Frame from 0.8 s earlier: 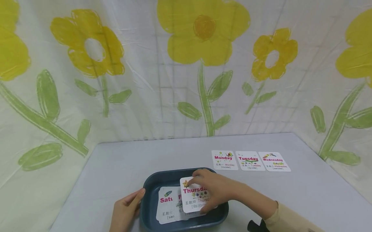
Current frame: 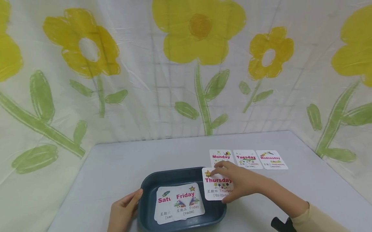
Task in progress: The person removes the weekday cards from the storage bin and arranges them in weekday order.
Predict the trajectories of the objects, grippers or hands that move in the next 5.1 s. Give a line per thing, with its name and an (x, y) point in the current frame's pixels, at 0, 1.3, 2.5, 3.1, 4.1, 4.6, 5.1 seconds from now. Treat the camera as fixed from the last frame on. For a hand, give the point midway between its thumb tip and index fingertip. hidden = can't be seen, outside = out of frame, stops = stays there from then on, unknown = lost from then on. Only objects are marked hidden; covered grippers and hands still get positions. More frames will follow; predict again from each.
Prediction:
Thursday flashcard: (220, 184) (231, 183) (228, 182) stops
right hand: (214, 190) (227, 188) (226, 188) (237, 191) (212, 190) (196, 195) (185, 204)

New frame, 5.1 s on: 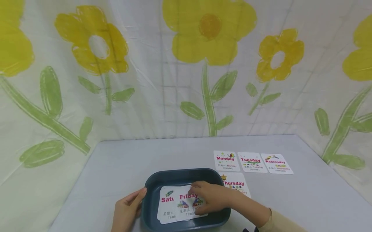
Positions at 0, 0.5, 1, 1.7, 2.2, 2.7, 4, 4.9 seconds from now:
Friday flashcard: (190, 202) (191, 202) (191, 202) (190, 199) (203, 196) (228, 193) (263, 189) (261, 186)
right hand: (188, 205) (183, 207) (183, 208) (184, 205) (198, 203) (223, 200) (258, 194) (257, 191)

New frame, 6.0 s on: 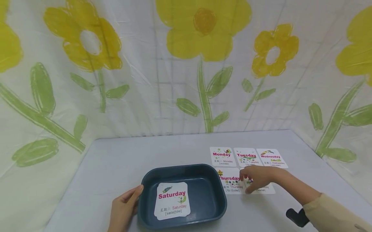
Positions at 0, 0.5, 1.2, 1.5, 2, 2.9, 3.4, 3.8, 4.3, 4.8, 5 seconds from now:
right hand: (243, 189) (222, 181) (191, 187) (182, 196) (171, 205) (168, 204) (168, 204) (168, 204) (171, 205) stops

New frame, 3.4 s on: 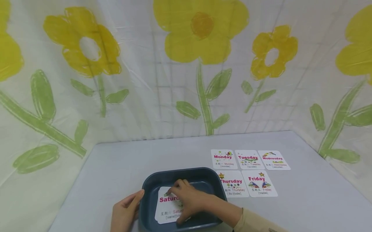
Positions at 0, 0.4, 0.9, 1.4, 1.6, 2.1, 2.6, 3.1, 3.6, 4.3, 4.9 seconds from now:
Saturday flashcard: (174, 204) (174, 205) (177, 205) (179, 206) (180, 207) (181, 204) (189, 200) (210, 199) (238, 197) (262, 195) (281, 186)
right hand: (169, 209) (169, 209) (172, 209) (172, 209) (173, 208) (175, 205) (184, 203) (204, 203) (233, 202) (255, 200) (275, 191)

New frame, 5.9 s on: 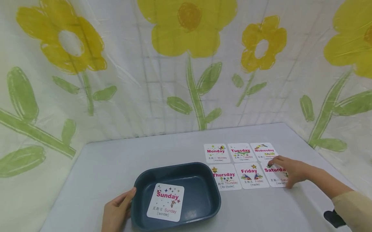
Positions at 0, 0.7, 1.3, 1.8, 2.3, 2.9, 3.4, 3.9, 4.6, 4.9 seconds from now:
right hand: (274, 179) (278, 183) (259, 178) (230, 176) (199, 175) (169, 189) (160, 198) (158, 207) stops

